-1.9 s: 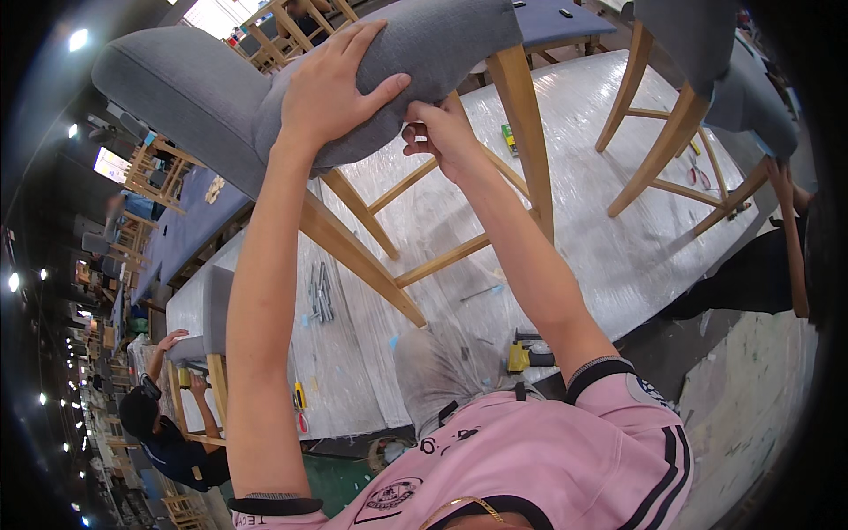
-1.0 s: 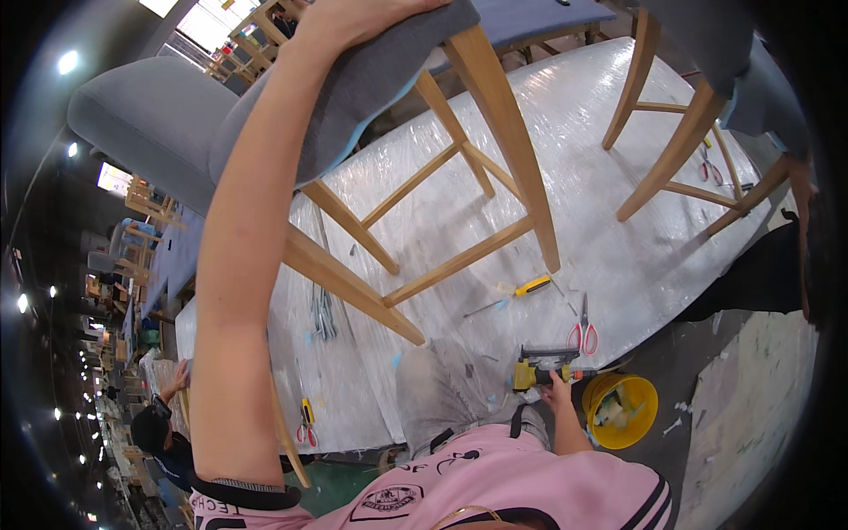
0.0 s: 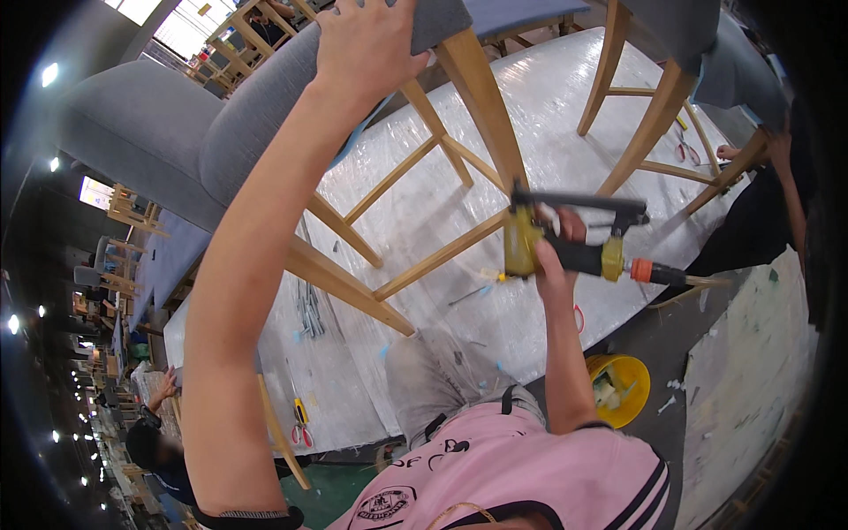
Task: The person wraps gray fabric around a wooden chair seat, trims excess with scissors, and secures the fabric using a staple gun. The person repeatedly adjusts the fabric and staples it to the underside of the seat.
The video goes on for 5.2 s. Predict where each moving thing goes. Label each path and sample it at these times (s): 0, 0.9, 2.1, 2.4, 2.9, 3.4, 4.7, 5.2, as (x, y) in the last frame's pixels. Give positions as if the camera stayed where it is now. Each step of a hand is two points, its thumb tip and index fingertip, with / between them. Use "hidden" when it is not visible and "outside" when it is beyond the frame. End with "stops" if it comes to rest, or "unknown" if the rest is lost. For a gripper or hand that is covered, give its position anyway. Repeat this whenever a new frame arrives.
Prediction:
gray upholstered wooden chair: (285, 99) (296, 112) (277, 107) (285, 107) (339, 127) (267, 112) (305, 127) (242, 145)
yellow and black pneumatic staple gun: (563, 238) (527, 135) (506, 121) (508, 120) (505, 125) (487, 116) (464, 134) (462, 145)
left hand: (420, 51)/outside (430, 70)/outside (410, 61)/outside (414, 71)/outside (419, 64)/outside (414, 60)/outside (347, 57)/(309, 8) (368, 84)/(333, 11)
right hand: (537, 245)/(558, 213) (486, 141)/(488, 107) (464, 130)/(460, 109) (466, 125)/(461, 109) (474, 128)/(468, 104) (461, 136)/(457, 117) (438, 149)/(437, 132) (430, 159)/(424, 139)

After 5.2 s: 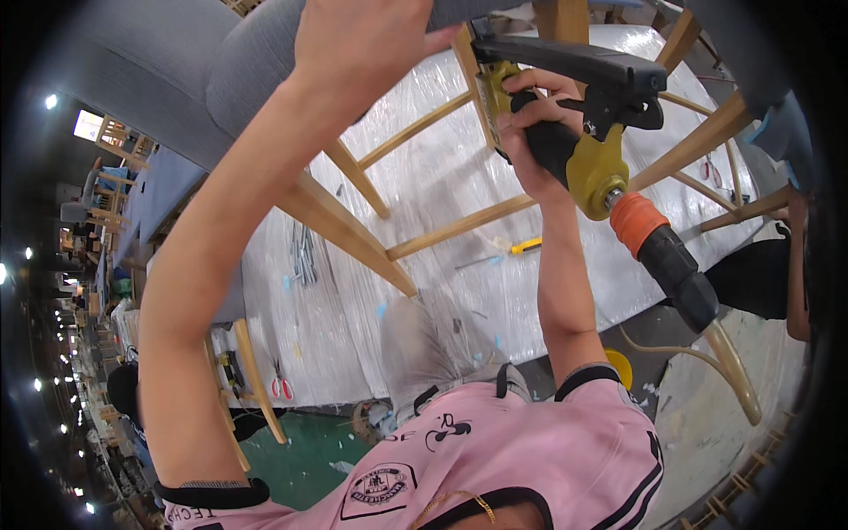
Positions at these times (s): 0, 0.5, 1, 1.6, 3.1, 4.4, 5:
gray upholstered wooden chair: (272, 60) (279, 60) (331, 54) (253, 70) (354, 86) (332, 61) (384, 14)
yellow and black pneumatic staple gun: (563, 117) (539, 122) (536, 110) (519, 126) (538, 103) (530, 103) (515, 136)
left hand: (449, 17)/outside (431, 27)/outside outside (411, 37)/outside outside outside (380, 51)/outside
right hand: (503, 119)/(507, 95) (482, 128)/(492, 105) (508, 109)/(490, 88) (470, 132)/(485, 130) (484, 121)/(488, 116) (497, 109)/(478, 75) (463, 145)/(474, 139)

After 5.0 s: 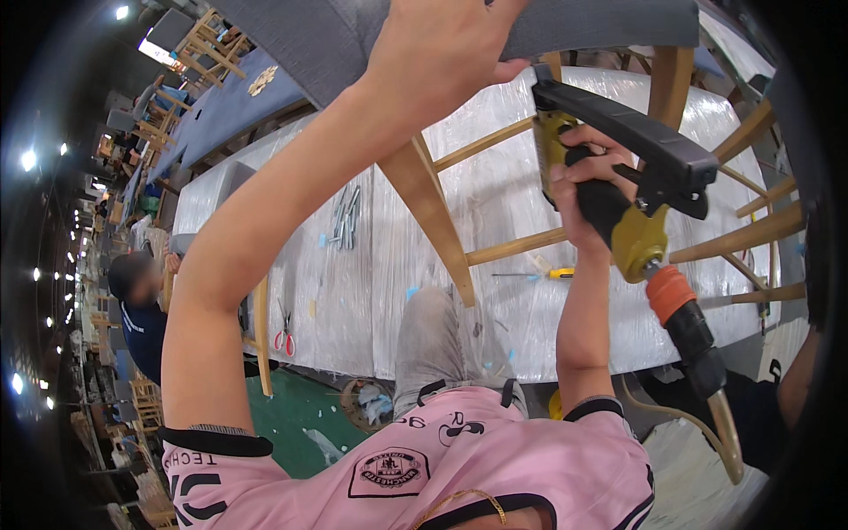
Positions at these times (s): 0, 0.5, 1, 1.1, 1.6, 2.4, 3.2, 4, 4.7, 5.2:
gray upholstered wooden chair: (530, 26) (549, 24) (469, 50) (468, 63) (527, 44) (488, 74) (521, 56) (491, 46) (492, 60) (498, 55)
yellow and black pneumatic staple gun: (607, 172) (584, 170) (602, 159) (597, 162) (601, 179) (591, 182) (562, 192) (561, 162) (551, 178) (536, 175)
left hand: (513, 56)/outside (500, 50)/outside (541, 31)/outside (532, 36)/outside (504, 59)/outside (523, 60)/outside (485, 71)/outside (467, 61)/outside (438, 53)/outside (439, 55)/outside
right hand: (559, 165)/(573, 163) (559, 150)/(556, 120) (552, 163)/(556, 150) (563, 159)/(554, 134) (549, 170)/(559, 146) (544, 175)/(545, 154) (505, 185)/(519, 150) (523, 160)/(519, 145) (503, 181)/(507, 152) (508, 170)/(503, 132)

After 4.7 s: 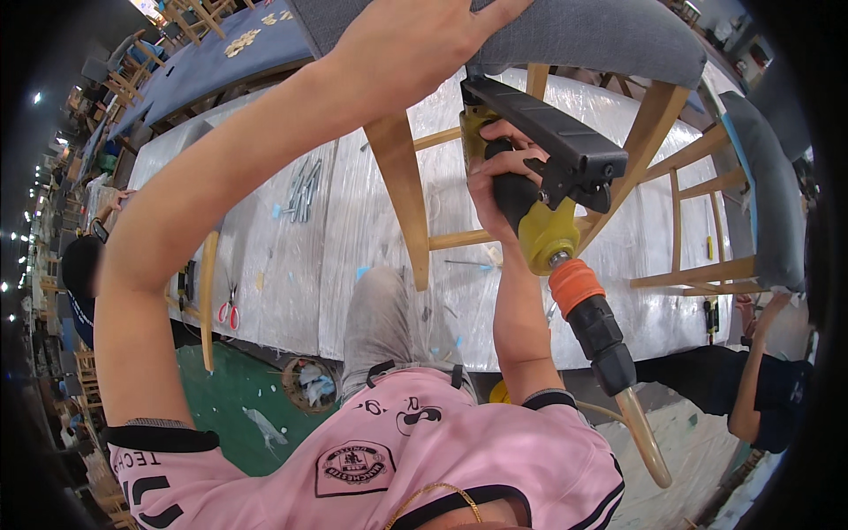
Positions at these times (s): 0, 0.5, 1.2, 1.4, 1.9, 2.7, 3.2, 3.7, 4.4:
gray upholstered wooden chair: (504, 46) (511, 43) (464, 29) (464, 16) outside outside (448, 32) (591, 63) (507, 78)
yellow and black pneumatic staple gun: (533, 166) (520, 160) (503, 146) (543, 169) (514, 322) (475, 331) stops
left hand: (452, 29)/outside (452, 31)/outside outside unknown
right hand: (486, 161)/(493, 135) (494, 151)/(494, 116) (462, 149)/(466, 132) (504, 174)/(516, 168) (506, 313)/(507, 311) (480, 262)/(477, 252) (429, 2)/outside (658, 26)/(650, 21) (517, 27)/outside

